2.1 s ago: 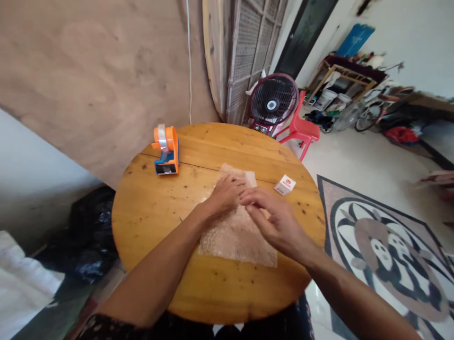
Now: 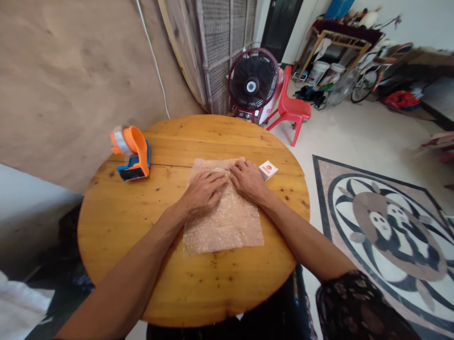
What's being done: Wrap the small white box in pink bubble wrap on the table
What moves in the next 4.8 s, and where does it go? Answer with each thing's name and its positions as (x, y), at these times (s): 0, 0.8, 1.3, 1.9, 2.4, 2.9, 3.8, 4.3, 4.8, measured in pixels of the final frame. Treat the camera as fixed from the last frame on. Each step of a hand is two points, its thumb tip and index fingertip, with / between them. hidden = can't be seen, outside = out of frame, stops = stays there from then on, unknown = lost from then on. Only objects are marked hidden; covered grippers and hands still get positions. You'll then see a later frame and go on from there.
small white box with red logo: (267, 170) (267, 170) (262, 172) (219, 220) (229, 194) (221, 198) stops
left hand: (219, 192)/(230, 181) (226, 209)/(230, 184) (225, 209)/(230, 186) (224, 204)/(229, 187) (207, 194)/(224, 173) (208, 190)/(223, 174) (207, 191)/(223, 177) (210, 190)/(220, 185) (218, 208)/(222, 191)
right hand: (231, 176)/(231, 170) (238, 178)/(234, 176) (261, 177)/(266, 161) (215, 230)/(200, 211) (227, 202)/(222, 177) (223, 213)/(217, 183) (224, 209)/(216, 190) (225, 210)/(215, 186) (227, 214)/(219, 181)

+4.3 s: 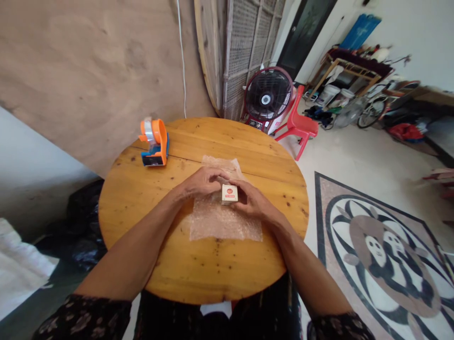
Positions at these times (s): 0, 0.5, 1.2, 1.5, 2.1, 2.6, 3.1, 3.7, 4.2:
left hand: (221, 184)/(230, 181) (227, 202)/(232, 188) stops
right hand: (232, 205)/(226, 182) (234, 209)/(230, 178) (239, 204)/(239, 179) (242, 193)/(239, 180) (244, 192)/(243, 173) (247, 184)/(244, 172) (244, 207)/(242, 190) (243, 244)/(239, 202) (246, 229)/(237, 224)

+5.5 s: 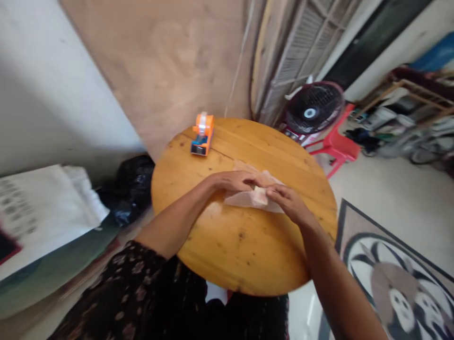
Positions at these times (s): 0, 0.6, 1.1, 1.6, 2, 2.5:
pink bubble wrap sheet: (255, 193) (265, 191) stops
left hand: (252, 193)/(266, 191) (261, 199)/(265, 189) (263, 192)/(260, 193) stops
right hand: (268, 192)/(268, 199) (277, 194)/(277, 199) (276, 194)/(278, 203) (276, 194)/(279, 203) (275, 194)/(277, 202) (276, 194)/(275, 199)

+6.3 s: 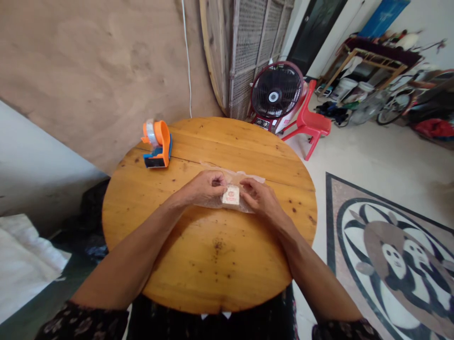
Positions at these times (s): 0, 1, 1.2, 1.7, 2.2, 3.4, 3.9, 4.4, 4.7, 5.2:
pink bubble wrap sheet: (230, 191) (226, 190) (225, 191) (227, 186) (228, 187) (239, 186) (248, 189) stops
small white box with red logo: (231, 195) (230, 197) (231, 197) (231, 196) (232, 197) (237, 196) stops
left hand: (227, 190)/(224, 190) (214, 194)/(203, 197) (212, 199)/(201, 201) (222, 190)/(215, 190) (223, 192)/(218, 190) (232, 196)/(238, 197) (232, 200)/(238, 196) (231, 201)/(245, 191) (234, 200)/(246, 181) (235, 200)/(239, 195)
right hand: (243, 193)/(240, 185) (236, 200)/(231, 192) (236, 201)/(232, 193) (236, 201)/(233, 190) (237, 200)/(233, 192) (234, 201)/(235, 176) (241, 199)/(240, 172) (248, 184)/(237, 173) (248, 180)/(240, 171) (257, 172)/(253, 161)

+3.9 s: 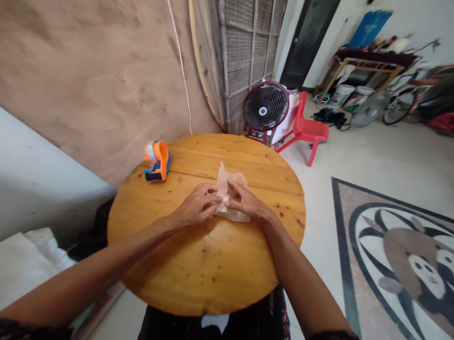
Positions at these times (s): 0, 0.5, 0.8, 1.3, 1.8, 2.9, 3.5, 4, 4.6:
pink bubble wrap sheet: (231, 195) (230, 196) (232, 196) (233, 196) (231, 197) (224, 194) (218, 195) (217, 193) (218, 189)
small white box with red logo: (224, 203) (223, 203) (223, 203) (225, 204) (225, 203) (224, 204) (217, 205) (215, 202) hidden
left hand: (216, 205)/(223, 202) (216, 207)/(227, 197) (218, 206)/(229, 188) (220, 206)/(223, 202) (220, 204)/(225, 199) (221, 206)/(224, 201) (217, 205)/(220, 203) (206, 201)/(216, 191) (215, 201)/(219, 203)
right hand: (224, 205)/(225, 181) (232, 191)/(223, 181) (232, 187)/(226, 180) (238, 180)/(237, 170) (245, 209)/(252, 201) (230, 200)/(237, 205) (223, 204)/(219, 210) (220, 208)/(221, 206) (219, 211)/(217, 201)

